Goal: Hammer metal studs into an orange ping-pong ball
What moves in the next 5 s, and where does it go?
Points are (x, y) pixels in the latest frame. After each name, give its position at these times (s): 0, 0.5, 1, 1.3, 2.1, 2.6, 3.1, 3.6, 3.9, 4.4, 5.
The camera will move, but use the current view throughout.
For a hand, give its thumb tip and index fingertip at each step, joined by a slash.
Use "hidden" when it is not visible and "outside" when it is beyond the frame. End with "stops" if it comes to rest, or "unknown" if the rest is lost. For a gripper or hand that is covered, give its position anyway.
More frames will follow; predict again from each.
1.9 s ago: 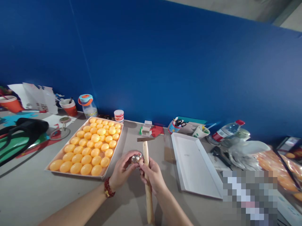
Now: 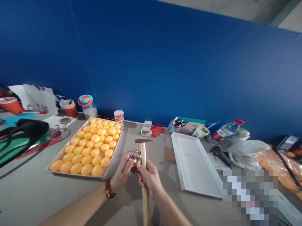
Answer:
wooden-handled hammer: (144, 175) (143, 175) (145, 174) (145, 174) (147, 174) (148, 164) (147, 165) (147, 164) (149, 164) (154, 161) (153, 160)
metal-studded orange ping-pong ball: (134, 162) (133, 162) (133, 162) (133, 162) (134, 162) (129, 154) (128, 154) (128, 153) (129, 153) (133, 153) (127, 161)
left hand: (132, 160)/(137, 159) (132, 159)/(136, 158) (131, 158)/(137, 159) (131, 158)/(138, 159) (133, 158)/(139, 159) (127, 149)/(133, 148) (126, 147)/(133, 148) (126, 147)/(131, 148) (128, 149)/(131, 147) (132, 155)/(135, 148) (129, 151)/(131, 157)
right hand: (138, 162)/(139, 164) (136, 163)/(138, 166) (138, 162)/(140, 165) (138, 161)/(141, 164) (138, 161)/(141, 163) (145, 165)/(145, 168) (144, 165)/(145, 169) (144, 164)/(146, 170) (145, 163)/(146, 168) (149, 161)/(148, 162) (149, 161)/(148, 156)

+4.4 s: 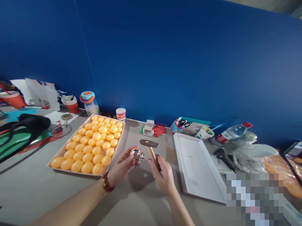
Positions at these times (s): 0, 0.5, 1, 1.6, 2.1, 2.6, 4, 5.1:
wooden-handled hammer: (156, 162) (155, 161) (154, 162) (158, 159) (158, 171) (155, 171) (147, 157) (155, 168)
metal-studded orange ping-pong ball: (135, 154) (128, 162) (130, 164) (130, 158) (134, 153) (134, 153) (133, 154) (139, 159)
left hand: (134, 155)/(137, 148) (131, 151)/(133, 157) (139, 162)/(137, 164) (141, 157)/(137, 159) (138, 141)/(138, 154) (135, 148)/(138, 147) (133, 154)/(134, 151) (138, 164)/(141, 156)
right hand: (152, 162)/(150, 163) (152, 162)/(151, 157) (151, 162)/(150, 157) (155, 159)/(154, 156) (157, 155)/(154, 151) (153, 156)/(150, 152) (146, 160)/(144, 159) (144, 161)/(147, 160)

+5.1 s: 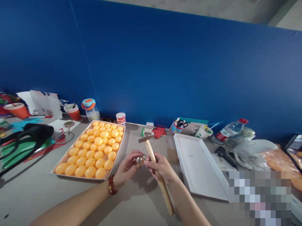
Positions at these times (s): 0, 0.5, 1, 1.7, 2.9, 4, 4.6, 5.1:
wooden-handled hammer: (156, 168) (157, 172) (156, 174) (154, 174) stops

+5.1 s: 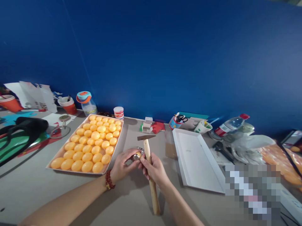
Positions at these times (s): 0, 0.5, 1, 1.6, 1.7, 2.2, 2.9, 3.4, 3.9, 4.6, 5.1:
wooden-handled hammer: (150, 168) (150, 168) (154, 167) (151, 158) (152, 157) (153, 158) (152, 158) (152, 157) (151, 158) (154, 157) (147, 154)
metal-studded orange ping-pong ball: (137, 156) (137, 156) (137, 156) (132, 149) (131, 149) (132, 149) (132, 149) (132, 149) (131, 149) (131, 148) (134, 152)
left hand: (138, 160)/(140, 152) (138, 161)/(140, 153) (138, 161)/(140, 151) (133, 150)/(134, 142) (133, 150)/(134, 142) (133, 150)/(134, 142) (133, 150)/(134, 142) (133, 151)/(133, 141) (133, 152)/(133, 143) (132, 152)/(132, 141) (134, 154)/(136, 148)
right hand: (142, 157)/(143, 159) (141, 157)/(142, 158) (146, 154)/(146, 158) (147, 158)/(151, 165) (148, 158)/(151, 165) (148, 158)/(152, 164) (148, 158)/(152, 164) (148, 158)/(152, 164) (147, 159)/(151, 164) (149, 156)/(151, 162) (147, 158)/(146, 156)

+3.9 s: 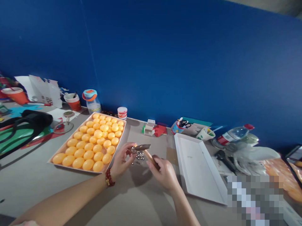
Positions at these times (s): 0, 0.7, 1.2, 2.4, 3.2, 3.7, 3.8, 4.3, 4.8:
wooden-handled hammer: (153, 161) (156, 161) (148, 157) (158, 168) (157, 168) (157, 167) (157, 167) (157, 167) (155, 170)
metal-studded orange ping-pong ball: (133, 151) (133, 149) (136, 154) (141, 160) (143, 168) (143, 168) (143, 167) (142, 168) (140, 160)
left hand: (135, 154)/(136, 145) (134, 153)/(135, 143) (136, 156)/(138, 150) (141, 166)/(145, 155) (143, 172)/(149, 156) (142, 172)/(148, 156) (142, 171)/(148, 156) (140, 170)/(146, 155) (140, 162)/(143, 155)
right hand: (149, 162)/(153, 167) (151, 160)/(153, 165) (148, 161)/(146, 158) (148, 159)/(147, 158) (149, 159)/(148, 156) (148, 159)/(149, 155) (148, 158)/(148, 155) (149, 156)/(149, 157) (147, 157)/(147, 160)

